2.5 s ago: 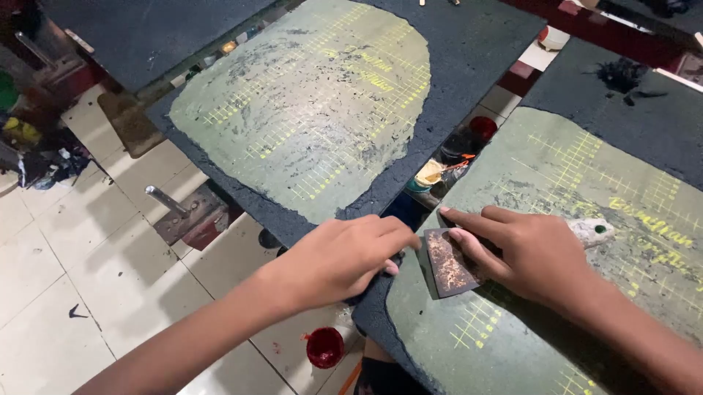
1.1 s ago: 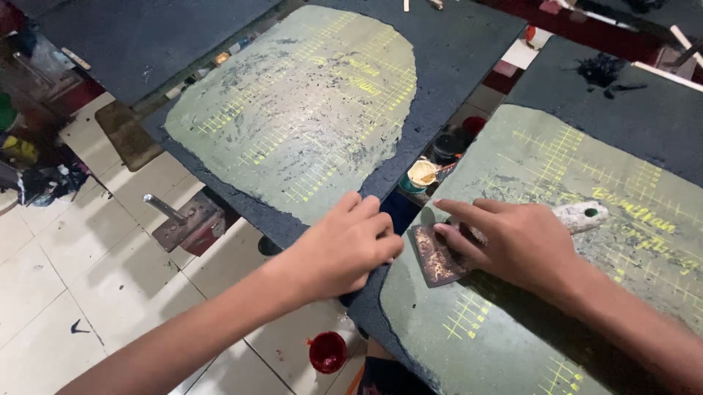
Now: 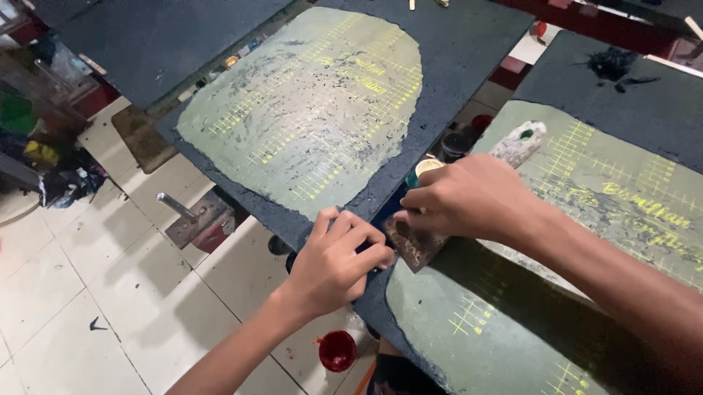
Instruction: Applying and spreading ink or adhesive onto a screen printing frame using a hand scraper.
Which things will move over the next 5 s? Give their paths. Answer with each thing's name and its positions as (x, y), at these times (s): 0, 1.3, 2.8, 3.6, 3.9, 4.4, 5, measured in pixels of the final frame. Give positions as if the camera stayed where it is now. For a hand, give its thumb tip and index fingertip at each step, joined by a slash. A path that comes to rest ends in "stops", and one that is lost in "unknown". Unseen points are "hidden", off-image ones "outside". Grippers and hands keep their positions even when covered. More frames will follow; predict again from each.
rusty metal scraper with white handle: (423, 241) (418, 226) (425, 246) (440, 243) (433, 232) (416, 236) (416, 236)
left hand: (385, 246)/(381, 258) (348, 289)/(346, 290) (445, 116)/(426, 103) (406, 203)/(405, 189) (357, 292)/(374, 284) (352, 221)/(358, 222) (365, 173)/(364, 145)
right hand: (406, 215)/(411, 210) (397, 211)/(400, 195) (425, 228)/(426, 220) (452, 289)/(406, 200) (430, 257)/(410, 218) (416, 255)/(394, 224) (409, 251)/(393, 228)

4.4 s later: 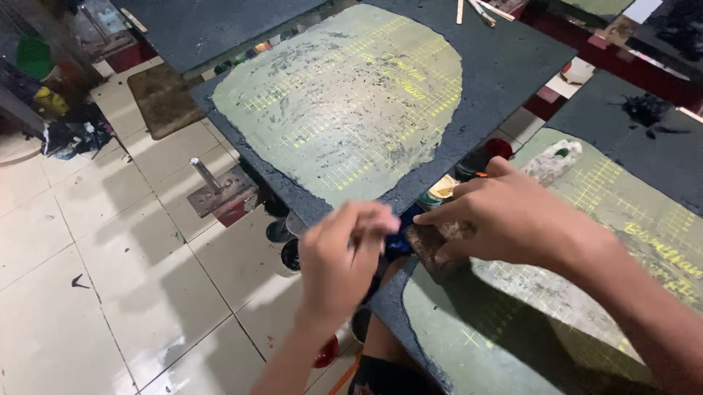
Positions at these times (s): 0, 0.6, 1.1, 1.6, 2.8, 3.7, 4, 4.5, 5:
rusty metal scraper with white handle: (439, 242) (440, 242) (441, 234) (441, 229) (425, 224) (420, 230) (418, 232) (422, 227) (422, 227)
left hand: (386, 216)/(390, 219) (394, 173)/(396, 146) (411, 249)/(410, 224) (403, 313)/(389, 281) (402, 314)/(386, 291) (403, 312)/(387, 292) (403, 313)/(387, 293) (403, 315)/(385, 290) (403, 313)/(386, 286)
right hand: (438, 261)/(418, 227) (432, 256)/(418, 232) (431, 258)/(419, 226) (417, 222)/(449, 205) (396, 208)/(418, 191) (391, 218)/(422, 196) (392, 217)/(424, 199) (397, 208)/(423, 192) (398, 208)/(433, 198)

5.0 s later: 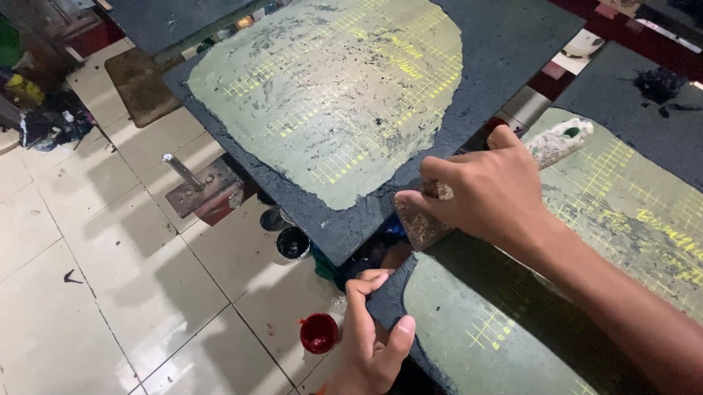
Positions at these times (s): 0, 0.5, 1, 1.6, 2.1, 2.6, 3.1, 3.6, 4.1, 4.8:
rusty metal scraper with white handle: (424, 222) (437, 199) (509, 222) (474, 230) (470, 230) (470, 232) (467, 237) (450, 263) (448, 265) (441, 253)
left hand: (406, 317)/(387, 285) (408, 310)/(394, 261) (377, 268)/(396, 266) (404, 251)/(407, 240) (402, 240)/(415, 234) (412, 253)/(424, 252) (399, 262)/(412, 255) (409, 359)/(402, 285) (410, 354)/(401, 283) (411, 346)/(399, 284)
right hand: (398, 202)/(436, 189) (418, 165)/(440, 171) (494, 182)/(526, 178) (471, 199)/(488, 202) (472, 201)/(490, 202) (475, 201)/(490, 206) (469, 212)/(485, 204) (421, 238)/(446, 219) (415, 234)/(452, 230) (412, 222)/(449, 218)

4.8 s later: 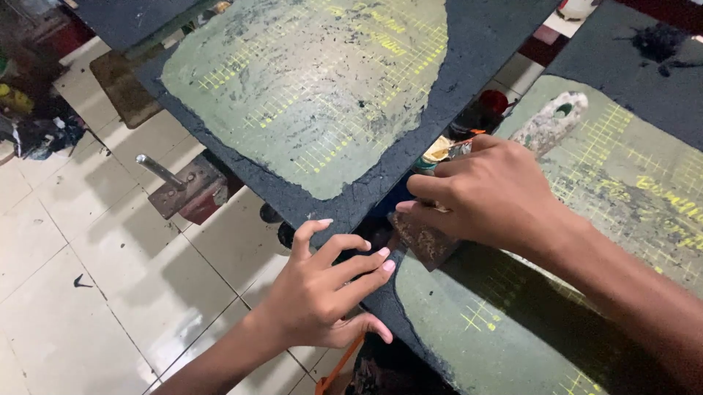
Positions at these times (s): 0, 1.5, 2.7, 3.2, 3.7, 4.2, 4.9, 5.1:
rusty metal scraper with white handle: (429, 237) (421, 230) (425, 222) (415, 229) (418, 217) (410, 216) stops
right hand: (398, 207)/(436, 200) (394, 198)/(433, 195) (398, 190)/(438, 190) (384, 194)/(422, 193) (393, 187)/(422, 195) (383, 184)/(430, 188) (397, 172)/(431, 176) (390, 176)/(433, 183)

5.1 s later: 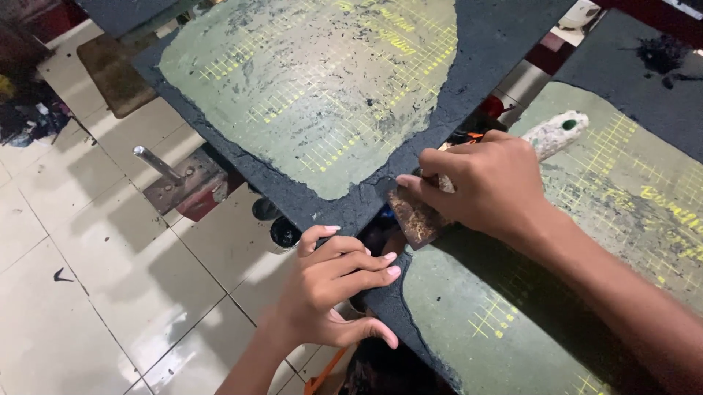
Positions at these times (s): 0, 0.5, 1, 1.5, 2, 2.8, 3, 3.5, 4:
left hand: (404, 344)/(395, 277) (406, 340)/(396, 276) (409, 342)/(396, 277) (409, 340)/(395, 276) (409, 338)/(396, 277) (410, 341)/(398, 276) (409, 342)/(397, 276) (408, 339)/(397, 275) (408, 325)/(399, 275)

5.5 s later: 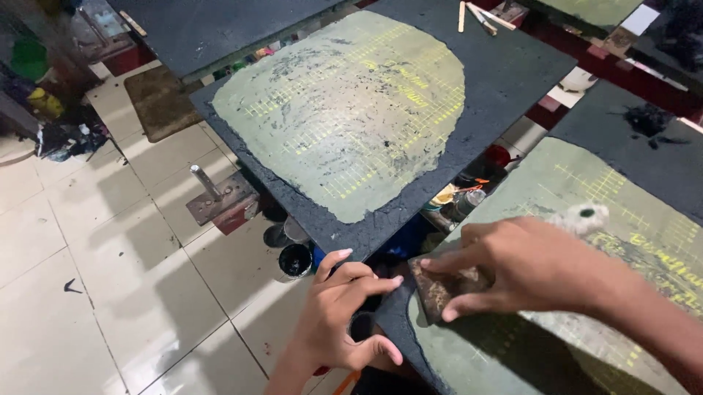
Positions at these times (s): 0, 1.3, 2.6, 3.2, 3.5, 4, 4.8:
rusty metal scraper with white handle: (445, 286) (470, 244) (464, 250) (464, 251) (464, 250) (461, 252) (449, 264)
left hand: (408, 355)/(396, 283) (391, 273)/(402, 265) (387, 275)/(395, 274) (410, 279)/(403, 269) (408, 266)/(397, 264) (406, 268)/(398, 269) (387, 262)/(406, 269)
right hand: (441, 314)/(422, 269) (454, 233)/(445, 237) (458, 224)/(452, 224) (460, 223)/(452, 224) (460, 225)/(455, 225) (461, 225)/(455, 223) (450, 245)/(449, 238)

